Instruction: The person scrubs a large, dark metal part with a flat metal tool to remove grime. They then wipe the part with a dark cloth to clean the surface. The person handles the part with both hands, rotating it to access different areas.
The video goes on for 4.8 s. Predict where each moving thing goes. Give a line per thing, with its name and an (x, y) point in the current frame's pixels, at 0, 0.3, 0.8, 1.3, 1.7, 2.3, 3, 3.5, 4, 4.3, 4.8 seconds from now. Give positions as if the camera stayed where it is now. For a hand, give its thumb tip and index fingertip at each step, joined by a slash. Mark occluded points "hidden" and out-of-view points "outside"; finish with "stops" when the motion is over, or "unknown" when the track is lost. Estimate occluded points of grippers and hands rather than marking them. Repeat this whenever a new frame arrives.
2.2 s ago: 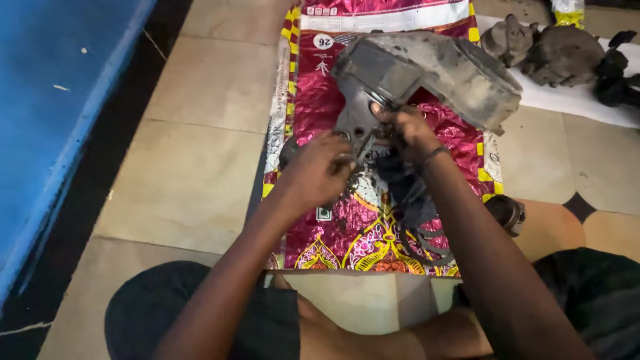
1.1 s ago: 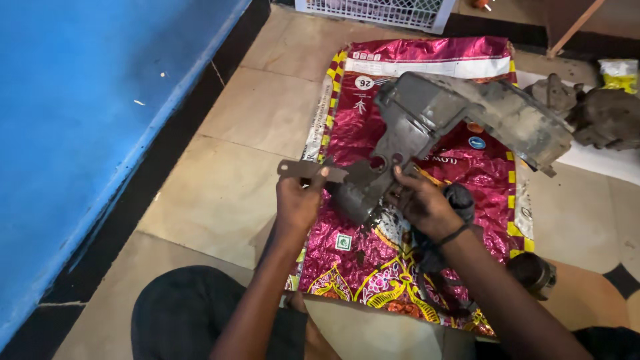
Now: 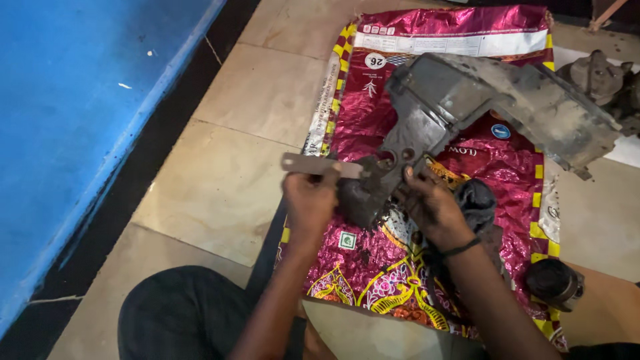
large dark grimy metal housing: (460, 104) (458, 103) (457, 103) (459, 101) (462, 103) (461, 105) (466, 105) (462, 102) (465, 93) (455, 93) (466, 90)
flat metal scraper blade: (321, 166) (314, 175) (331, 166) (335, 171) (346, 179) (332, 181) (368, 173) (364, 174) (330, 155) (342, 162) (323, 153)
left hand: (337, 167)/(337, 171) (327, 171)/(326, 173) (345, 165)/(342, 169) (351, 172)/(352, 171) (357, 183)/(355, 188) (348, 183)/(348, 184) (374, 177)/(377, 173) (379, 176)/(376, 179) (344, 155)/(342, 155) (355, 167)/(352, 182) (338, 147)/(330, 148)

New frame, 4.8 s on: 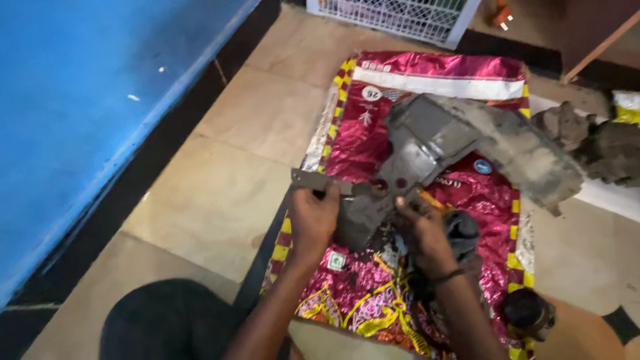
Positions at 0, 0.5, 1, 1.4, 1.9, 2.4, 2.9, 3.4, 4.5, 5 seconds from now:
large dark grimy metal housing: (453, 138) (458, 151) (455, 147) (462, 150) (458, 145) stops
flat metal scraper blade: (322, 182) (328, 190) (338, 194) (352, 189) (326, 184) (344, 178) (342, 182) (360, 204) (372, 199) (340, 170)
left hand: (336, 178)/(329, 178) (338, 194)/(337, 197) (351, 197)/(352, 204) (365, 194)/(364, 200) (340, 185)/(342, 193) (357, 180)/(358, 190) (355, 184)/(356, 187) (373, 204)/(371, 205) (383, 208)/(383, 200) (348, 164)/(348, 164)
right hand: (400, 200)/(395, 197) (402, 213)/(396, 213) (400, 207)/(396, 206) (404, 205)/(401, 204) (403, 203)/(397, 200) stops

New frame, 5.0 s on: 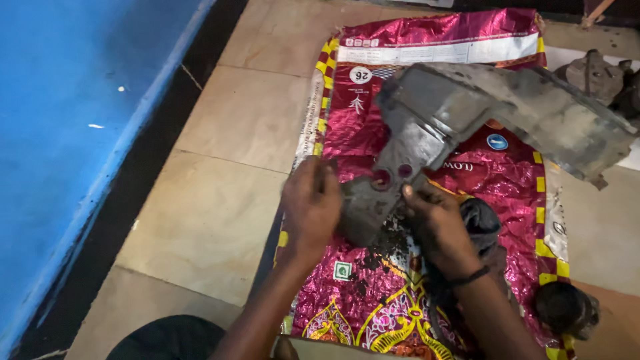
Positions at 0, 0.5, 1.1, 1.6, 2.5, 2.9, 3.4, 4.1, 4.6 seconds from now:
large dark grimy metal housing: (465, 114) (458, 110) (462, 114) (464, 114) (465, 109) (465, 106) (454, 106) stops
flat metal scraper blade: (320, 174) (313, 176) (307, 189) (302, 192) (286, 192) (307, 191) (279, 194) (310, 179) (317, 179)
left hand: (328, 165)/(328, 165) (332, 167)/(328, 174) (324, 181)/(324, 181) (319, 187)/(323, 198) (305, 191)/(307, 203) (322, 190)/(324, 197) (297, 187)/(299, 196) (327, 177)/(333, 188) (333, 181)/(339, 195)

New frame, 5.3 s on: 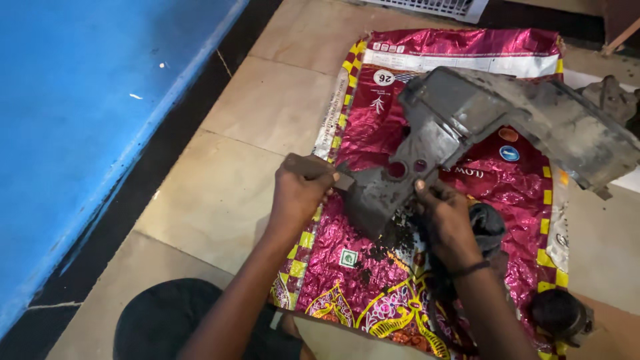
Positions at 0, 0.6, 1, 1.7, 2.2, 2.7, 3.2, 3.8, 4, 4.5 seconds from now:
large dark grimy metal housing: (481, 115) (476, 115) (473, 112) (472, 110) (471, 111) (466, 118) (478, 116) (485, 120) (489, 130) (496, 138)
flat metal scraper blade: (320, 172) (349, 170) (350, 181) (331, 168) (330, 189) (343, 206) (359, 180) (305, 180) (291, 177) (325, 191)
left hand: (335, 175)/(333, 174) (361, 182)/(357, 182) (360, 192)/(356, 188) (349, 179)/(346, 179) (342, 202)/(344, 201) (359, 213)/(350, 210) (372, 190)/(367, 193) (325, 183)/(322, 188) (312, 177)/(313, 182) (332, 189)/(332, 193)
right hand: (418, 183)/(412, 180) (416, 184)/(411, 184) (415, 183)/(411, 187) (413, 181)/(408, 181) (412, 181)/(408, 190) (406, 183)/(401, 188) (412, 182)/(408, 189) (424, 187)/(416, 192) (430, 198)/(423, 199) (434, 203)/(423, 195)

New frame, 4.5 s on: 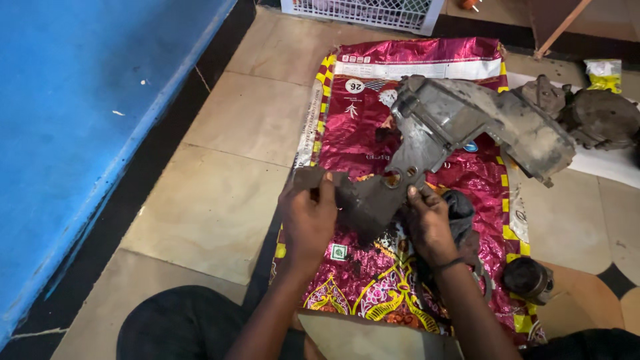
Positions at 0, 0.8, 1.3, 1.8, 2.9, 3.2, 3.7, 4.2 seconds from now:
flat metal scraper blade: (320, 180) (335, 152) (337, 154) (312, 188) (326, 191) (317, 191) (315, 170) (301, 203)
left hand: (327, 177)/(326, 182) (350, 155)/(349, 156) (344, 161)/(342, 163) (333, 193)/(329, 190) (341, 194)/(336, 192) (324, 187)/(327, 187) (325, 176)/(332, 180) (314, 198)/(315, 199)
right hand: (412, 188)/(401, 182) (412, 188)/(404, 183) (410, 188)/(406, 187) (410, 187)/(403, 186) (410, 183)/(407, 185) stops

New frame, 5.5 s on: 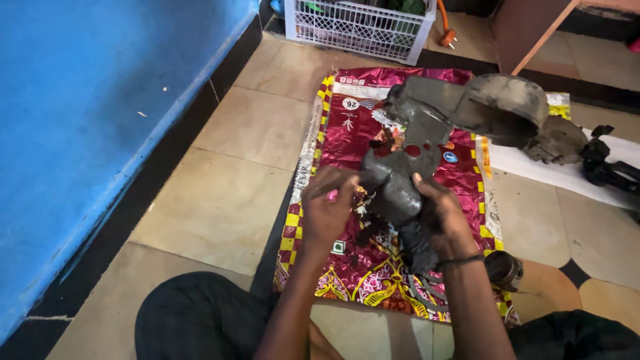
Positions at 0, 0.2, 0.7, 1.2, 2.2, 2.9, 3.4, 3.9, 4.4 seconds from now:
flat metal scraper blade: (345, 182) (359, 191) (367, 185) (346, 184) (360, 191) (359, 185) (362, 183) (346, 187) (348, 183)
left hand: (355, 177)/(356, 177) (363, 189)/(363, 186) (380, 184)/(378, 177) (357, 179)/(357, 176) (364, 192)/(366, 186) (360, 188)/(363, 179) (365, 184)/(366, 179) (353, 187)/(354, 182) (355, 181)/(357, 178)
right hand: (416, 177)/(407, 176) (419, 175)/(408, 173) (407, 182)/(396, 178) (423, 177)/(411, 169) (424, 174)/(411, 169) (420, 167)/(408, 163) (422, 174)/(409, 167) (429, 169)/(418, 170) (435, 173)/(422, 170)

